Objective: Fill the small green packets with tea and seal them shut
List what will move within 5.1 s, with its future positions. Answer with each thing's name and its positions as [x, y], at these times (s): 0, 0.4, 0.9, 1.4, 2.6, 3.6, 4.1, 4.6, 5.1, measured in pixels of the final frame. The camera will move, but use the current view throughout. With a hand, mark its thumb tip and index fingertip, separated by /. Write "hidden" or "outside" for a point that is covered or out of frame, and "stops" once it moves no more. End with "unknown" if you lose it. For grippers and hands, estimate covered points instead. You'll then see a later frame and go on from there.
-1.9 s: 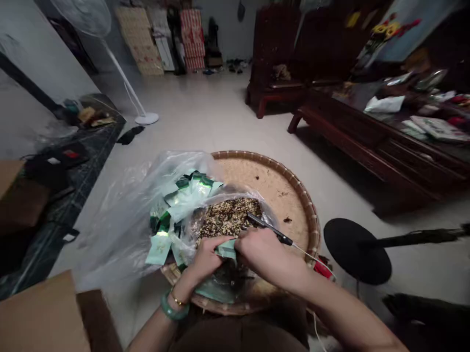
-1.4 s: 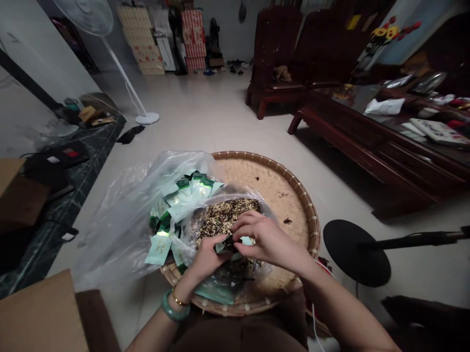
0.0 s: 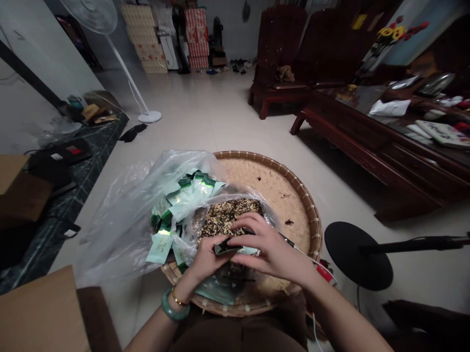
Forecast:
small green tea packet: [225, 248] [227, 248] [230, 241] [232, 243] [229, 238] [230, 250] [227, 244] [232, 246] [234, 252]
black corded heat sealer: [285, 240] [285, 240] [285, 240] [285, 240] [285, 240] [285, 240] [264, 229] [260, 239] [253, 239]
left hand: [237, 252]/[235, 247] [238, 254]/[229, 252] [239, 255]/[237, 248] [234, 264]/[231, 260] [241, 249]/[235, 238] [242, 248]/[239, 243] [238, 240]/[236, 235] [245, 251]/[243, 245] [246, 255]/[243, 251]
right hand: [234, 259]/[226, 246] [232, 258]/[230, 249] [230, 238]/[229, 221] [231, 218]/[245, 229] [241, 230]/[247, 234] [234, 235]/[236, 237] [267, 239]/[261, 221] [265, 251]/[252, 228] [255, 248]/[244, 237]

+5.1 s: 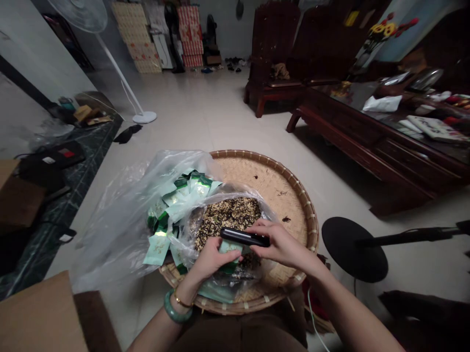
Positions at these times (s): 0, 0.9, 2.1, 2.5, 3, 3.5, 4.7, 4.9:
small green tea packet: [231, 251] [231, 252] [229, 260] [224, 255] [169, 184] [171, 190] stops
small green tea packet: [243, 249] [243, 249] [243, 249] [243, 249] [243, 249] [232, 249] stops
black corded heat sealer: [247, 238] [247, 232] [267, 230] stops
left hand: [243, 253]/[240, 250] [241, 250]/[238, 247] [234, 240]/[234, 240] [221, 233]/[225, 239] [172, 174]/[170, 173] [221, 230]/[219, 220] [229, 245]/[230, 240] [231, 247]/[232, 241]
right hand: [252, 246]/[241, 236] [251, 242]/[243, 232] [233, 240]/[234, 247] [247, 233]/[241, 243] [254, 246]/[249, 238] [240, 249]/[231, 248] [237, 237]/[234, 223] [238, 237]/[233, 227]

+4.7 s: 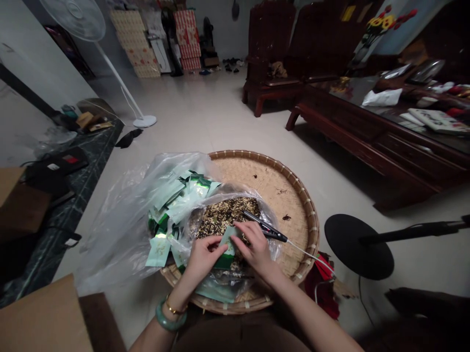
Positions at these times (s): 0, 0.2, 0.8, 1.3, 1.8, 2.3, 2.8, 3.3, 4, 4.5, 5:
small green tea packet: [227, 248] [228, 249] [228, 251] [229, 250] [229, 249] [230, 244] [230, 244] [224, 245] [219, 245] [210, 243] [210, 249]
left hand: [228, 245]/[230, 240] [230, 247]/[232, 241] [230, 248]/[231, 242] [227, 247]/[231, 243] [227, 245]/[230, 241] [225, 245]/[228, 242] [227, 242]/[229, 247] [214, 242]/[215, 231] [217, 252]/[223, 233] [209, 248]/[207, 227] [210, 254]/[212, 234]
right hand: [236, 236]/[232, 223] [236, 236]/[231, 227] [239, 242]/[232, 234] [239, 237]/[239, 240] [241, 238]/[242, 237] [235, 246]/[239, 243] [240, 245]/[234, 250] [239, 240]/[227, 245] [232, 244]/[218, 252] unknown

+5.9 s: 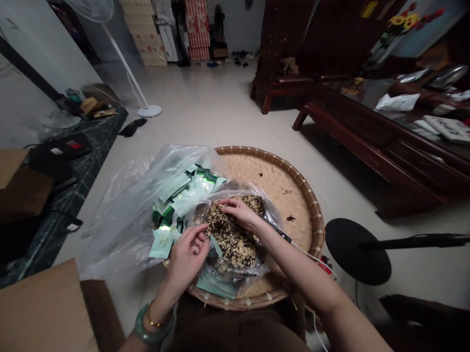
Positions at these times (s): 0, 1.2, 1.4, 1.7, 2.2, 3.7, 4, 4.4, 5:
small green tea packet: [214, 244] [227, 234] [228, 233] [223, 229] [206, 221] [222, 228] [224, 221] [224, 233] [221, 233]
left hand: [207, 238]/[211, 227] [221, 221]/[222, 206] [220, 219]/[220, 203] [214, 217]/[214, 202] [195, 208]/[192, 191] [215, 217]/[217, 202] [212, 215]/[213, 204] [230, 241]/[231, 232] [228, 237]/[227, 230]
right hand: [220, 210]/[218, 206] [245, 201]/[225, 203] [245, 204]/[225, 204] [239, 218]/[230, 212] [215, 249]/[210, 232] [228, 224]/[215, 210] [231, 224]/[227, 225] [239, 228]/[233, 226] [241, 213]/[234, 204]

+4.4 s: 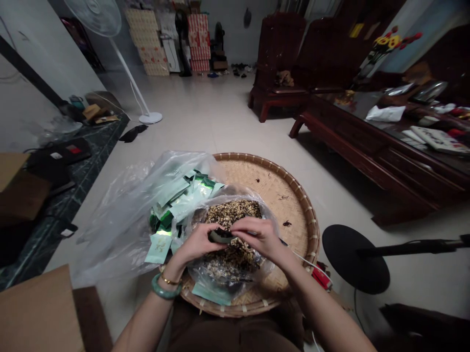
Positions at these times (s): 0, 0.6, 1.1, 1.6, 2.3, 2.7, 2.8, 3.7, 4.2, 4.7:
small green tea packet: [221, 237] [218, 237] [222, 234] [218, 248] [223, 246] stops
left hand: [227, 245]/[228, 236] [225, 241]/[224, 234] [227, 252]/[226, 241] [225, 245]/[225, 246] [224, 232]/[224, 232] [224, 234]/[226, 229] [224, 234]/[225, 229] [227, 236]/[221, 222] [230, 243]/[225, 225] [229, 242]/[227, 227]
right hand: [236, 231]/[230, 229] [238, 217]/[231, 207] [234, 230]/[236, 235] [229, 260]/[223, 236] [230, 233]/[229, 234] [228, 237]/[229, 226] [228, 237]/[232, 229] [232, 235]/[237, 230] [232, 241]/[235, 243] [232, 240]/[233, 243]

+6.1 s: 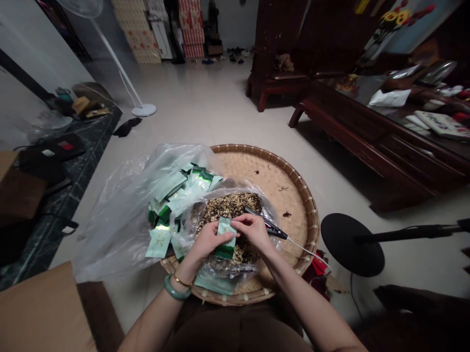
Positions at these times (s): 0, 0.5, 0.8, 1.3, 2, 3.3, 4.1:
black corded heat sealer: [272, 228] [257, 221] [261, 218] [265, 231] [251, 234] [243, 230] [245, 230]
left hand: [236, 233]/[234, 224] [237, 233]/[235, 229] [235, 233]/[234, 230] [235, 233]/[233, 229] [239, 243]/[234, 242] stops
right hand: [230, 223]/[232, 222] [254, 230]/[251, 212] [260, 226]/[255, 214] [264, 217]/[256, 211] [249, 247]/[244, 220] [242, 238]/[236, 229] [243, 238]/[237, 227]

